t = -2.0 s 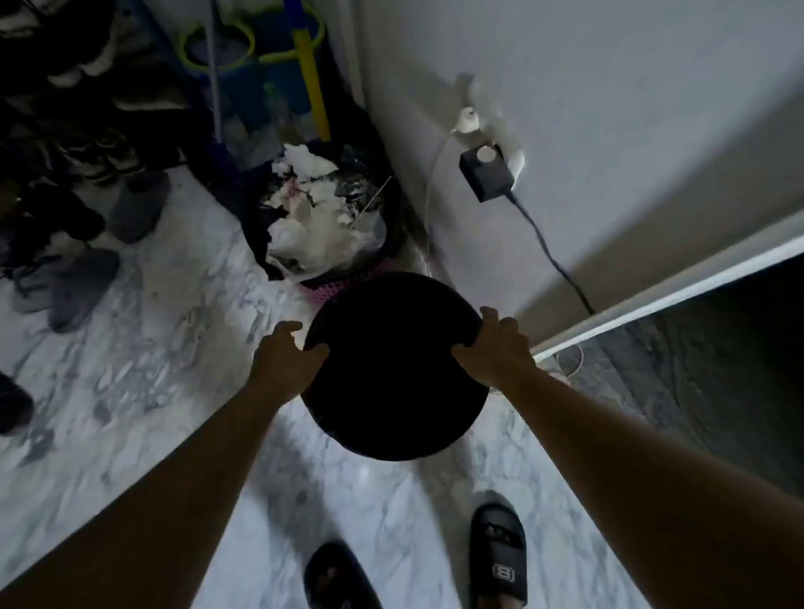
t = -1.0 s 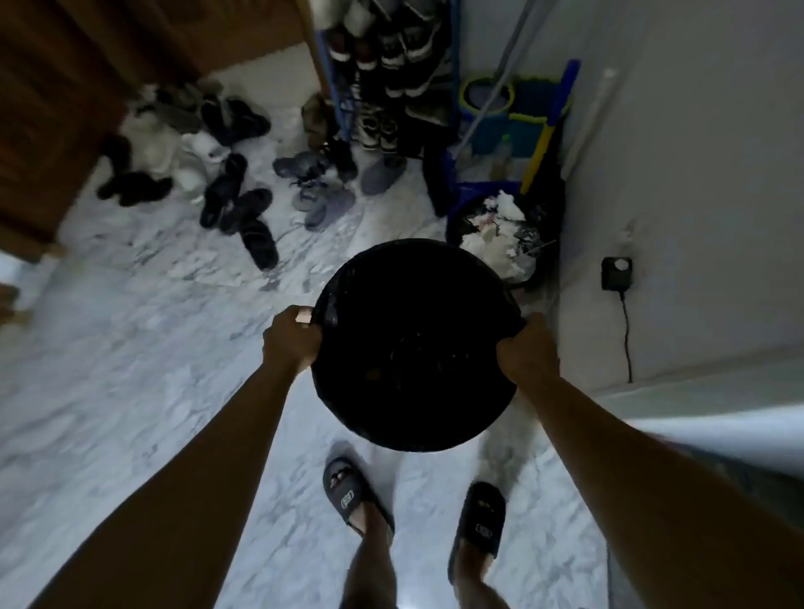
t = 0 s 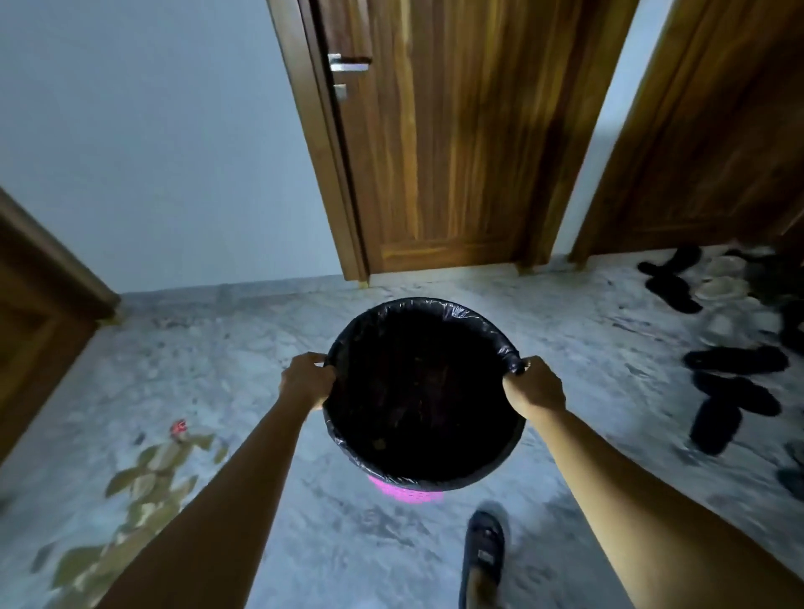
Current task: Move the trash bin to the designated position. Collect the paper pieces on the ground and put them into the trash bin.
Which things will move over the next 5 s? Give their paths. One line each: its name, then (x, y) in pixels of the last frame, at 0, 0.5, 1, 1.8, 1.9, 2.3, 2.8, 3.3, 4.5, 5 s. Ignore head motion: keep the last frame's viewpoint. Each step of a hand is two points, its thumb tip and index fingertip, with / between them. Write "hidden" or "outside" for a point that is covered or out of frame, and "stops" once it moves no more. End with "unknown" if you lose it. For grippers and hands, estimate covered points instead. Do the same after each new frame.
pink trash bin with black liner: (423, 397) (395, 340) (401, 353) (390, 339) (390, 339) (390, 339) hidden hidden hidden hidden
left hand: (330, 371)/(333, 363) (345, 324)/(342, 325) (365, 342)/(362, 342) (307, 306)/(295, 302) (280, 313)/(266, 309) (120, 474)/(98, 473) outside outside (208, 563)/(179, 575) (204, 589)/(172, 596)
right hand: (513, 373)/(515, 379) (442, 330)/(449, 334) (432, 348)/(447, 341) (355, 295)/(354, 279) (326, 296)/(321, 280) (184, 426)/(167, 413) outside outside (230, 541)/(207, 535) (225, 562)/(210, 541)

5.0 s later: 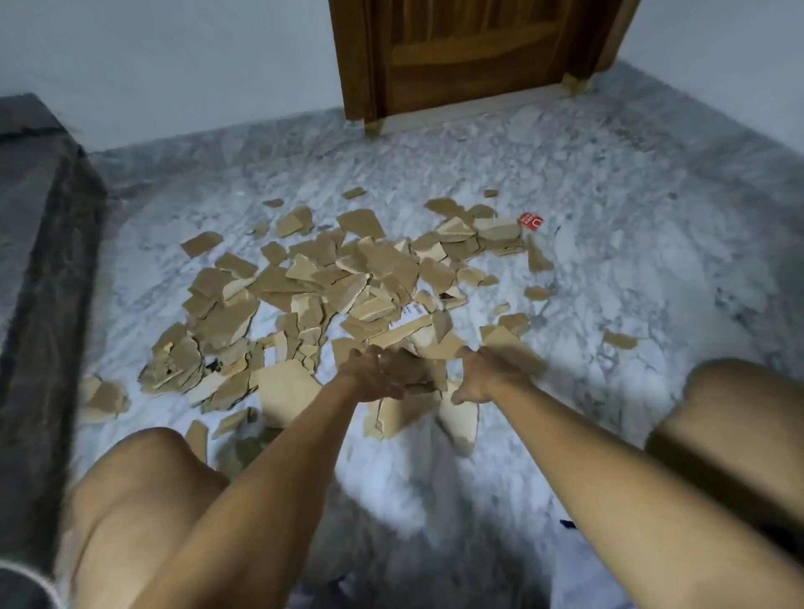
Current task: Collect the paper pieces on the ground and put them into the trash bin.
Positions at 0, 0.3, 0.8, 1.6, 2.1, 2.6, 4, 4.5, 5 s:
bunch of brown cardboard scraps: (400, 411) (410, 403) (421, 406) (428, 416) (437, 389) (439, 400) (466, 422) (463, 419) (495, 391)
bunch of pale cardboard scraps: (459, 421) (456, 410) (506, 384) (515, 364) (494, 400) (489, 349) (522, 352) (515, 387) (599, 337)
left hand: (407, 393)/(380, 349) (415, 423)/(385, 382) (422, 417)/(405, 393) (425, 412)/(412, 403) (431, 376)/(420, 369) (432, 399)/(417, 382) (450, 417)/(459, 384) (454, 414)/(451, 385) (490, 389)/(486, 366)
right hand: (451, 403)/(460, 358) (447, 418)/(468, 384) (496, 380)/(500, 365) (505, 361)/(522, 342) (484, 406)/(521, 368) (485, 355)/(497, 327) (521, 360)/(526, 334) (516, 398)/(532, 364) (588, 339)/(623, 321)

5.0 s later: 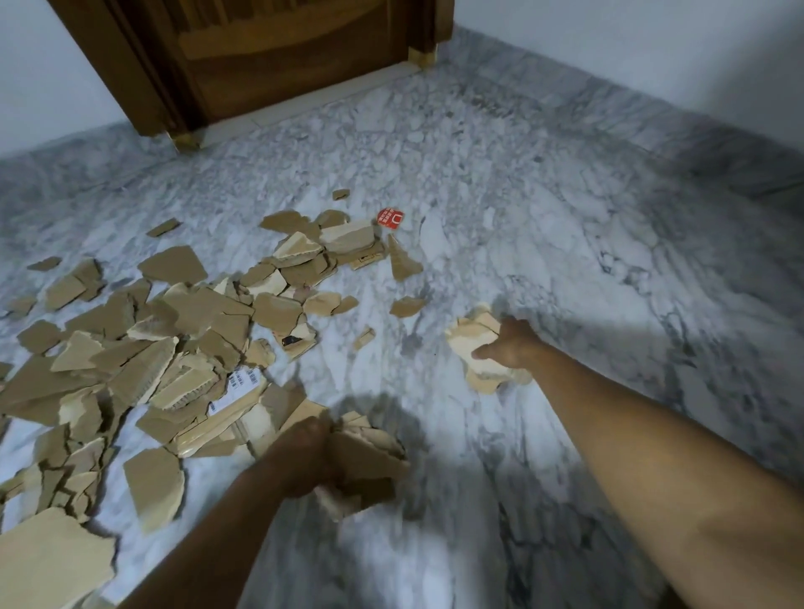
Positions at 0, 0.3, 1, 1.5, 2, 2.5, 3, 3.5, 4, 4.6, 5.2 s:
bunch of brown cardboard scraps: (362, 462) (382, 463) (217, 304) (225, 368) (288, 418) (216, 387) (180, 458) (197, 493) (202, 501) (248, 445) (268, 449)
bunch of pale cardboard scraps: (481, 348) (476, 363) (343, 354) (328, 374) (353, 431) (321, 392) (287, 439) (303, 416) (286, 396) (322, 416) (336, 426)
left hand: (349, 466)/(344, 429) (366, 474)/(351, 436) (188, 310)/(181, 280) (200, 380)/(202, 346) (270, 427)/(269, 395) (196, 415)/(206, 376) (155, 499)/(171, 428) (165, 488)/(180, 446) (175, 479)/(175, 456) (228, 446)/(249, 391) (252, 458)/(265, 395)
right hand: (467, 356)/(506, 318) (470, 370)/(503, 349) (323, 380)/(351, 345) (315, 396)/(354, 354) (369, 440)/(376, 411) (299, 408)/(338, 381) (276, 458)/(309, 398) (294, 431)/(324, 400) (297, 411)/(314, 375) (335, 436)/(348, 399) (334, 448)/(364, 414)

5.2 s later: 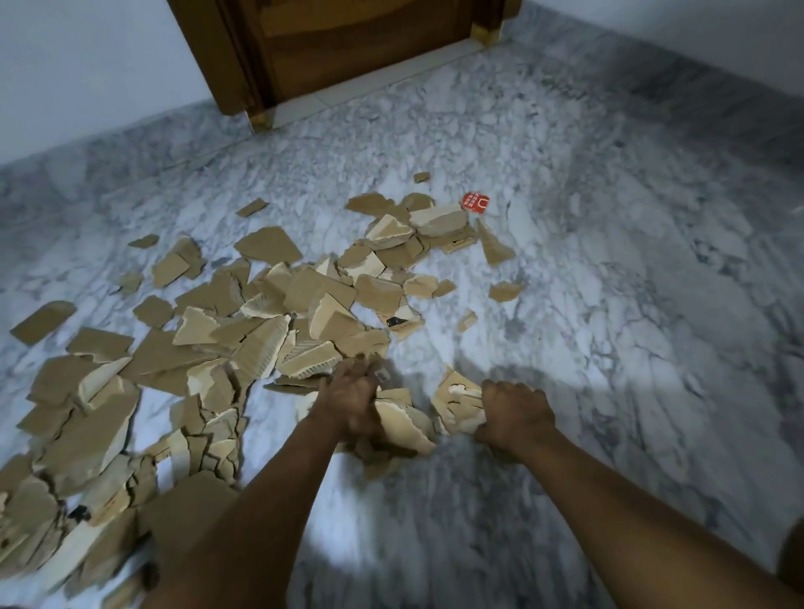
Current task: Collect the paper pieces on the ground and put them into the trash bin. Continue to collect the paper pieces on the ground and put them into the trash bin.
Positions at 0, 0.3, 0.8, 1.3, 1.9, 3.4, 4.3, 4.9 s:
bunch of brown cardboard scraps: (396, 424) (395, 394) (344, 383) (277, 361) (337, 403) outside outside hidden
bunch of pale cardboard scraps: (461, 404) (466, 407) (400, 402) (344, 422) (412, 409) outside outside hidden
left hand: (385, 432)/(385, 373) (386, 416)/(380, 345) (341, 402)/(320, 347) (273, 382)/(257, 356) (330, 428)/(305, 387) outside outside (542, 281)/(542, 284)
right hand: (465, 425)/(486, 394) (466, 430)/(484, 397) (403, 433)/(416, 412) (349, 451)/(359, 409) (421, 425)/(420, 370) outside outside (602, 303)/(587, 306)

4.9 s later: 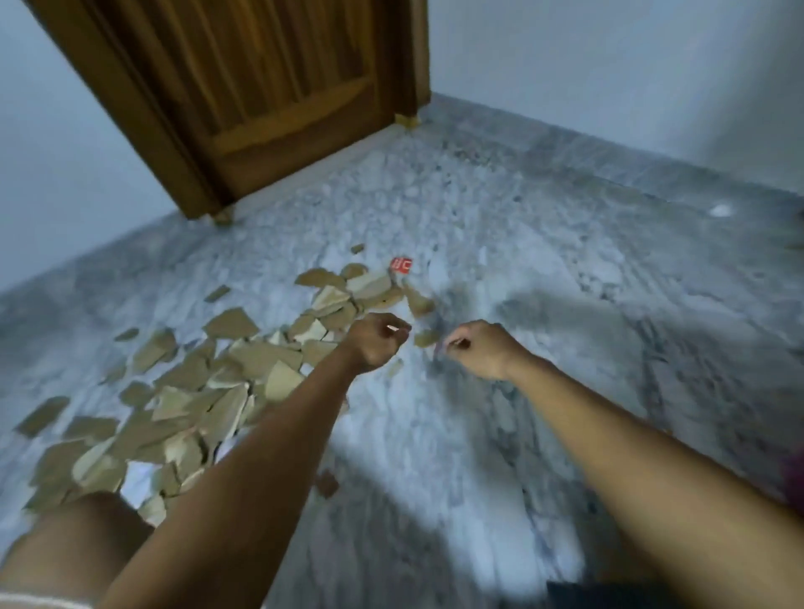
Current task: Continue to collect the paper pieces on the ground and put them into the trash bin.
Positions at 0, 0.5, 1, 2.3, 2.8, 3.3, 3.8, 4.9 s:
handful of tan cardboard scraps: (327, 483) (327, 483) (323, 472) (375, 424) (302, 383) (285, 379) (305, 375) (311, 362)
handful of mixed cardboard scraps: hidden (309, 410) (327, 417) (420, 346) (413, 355) (343, 363) (342, 358) (350, 406)
left hand: (407, 339)/(410, 340) (314, 471)/(323, 448) (328, 472)/(321, 469) (373, 427)/(370, 407) (306, 384)/(290, 356) (282, 377)/(279, 356) (298, 371)/(291, 367) (308, 366)/(302, 344)
right hand: (447, 350)/(442, 352) (347, 417)/(341, 396) (334, 427)/(347, 413) (427, 358)/(432, 352) (427, 367)/(422, 351) (344, 373)/(355, 369) (353, 377)/(368, 372) (365, 411)/(355, 387)

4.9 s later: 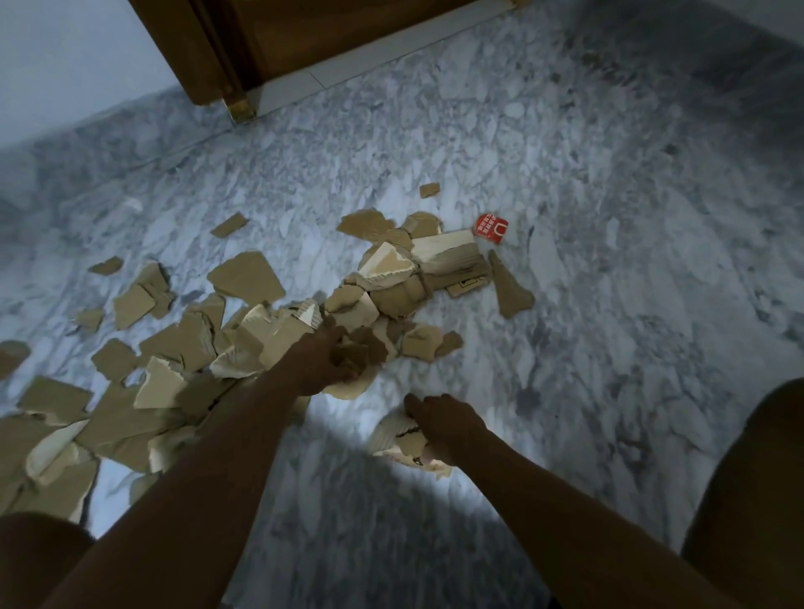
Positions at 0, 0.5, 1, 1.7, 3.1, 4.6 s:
handful of tan cardboard scraps: (356, 360) (323, 364) (330, 354) (447, 315) (421, 203) (372, 243)
handful of mixed cardboard scraps: (408, 442) (415, 344) (441, 348) (523, 307) (479, 218) (416, 249)
left hand: (353, 373)/(347, 334) (326, 378)/(312, 341) (331, 362)/(313, 329) (445, 313)/(443, 304) (425, 204)/(419, 198) (383, 249)/(374, 220)
right hand: (426, 449)/(414, 407) (423, 356)/(438, 327) (446, 361)/(460, 349) (513, 323)/(535, 315) (487, 238)/(505, 215) (431, 248)/(424, 226)

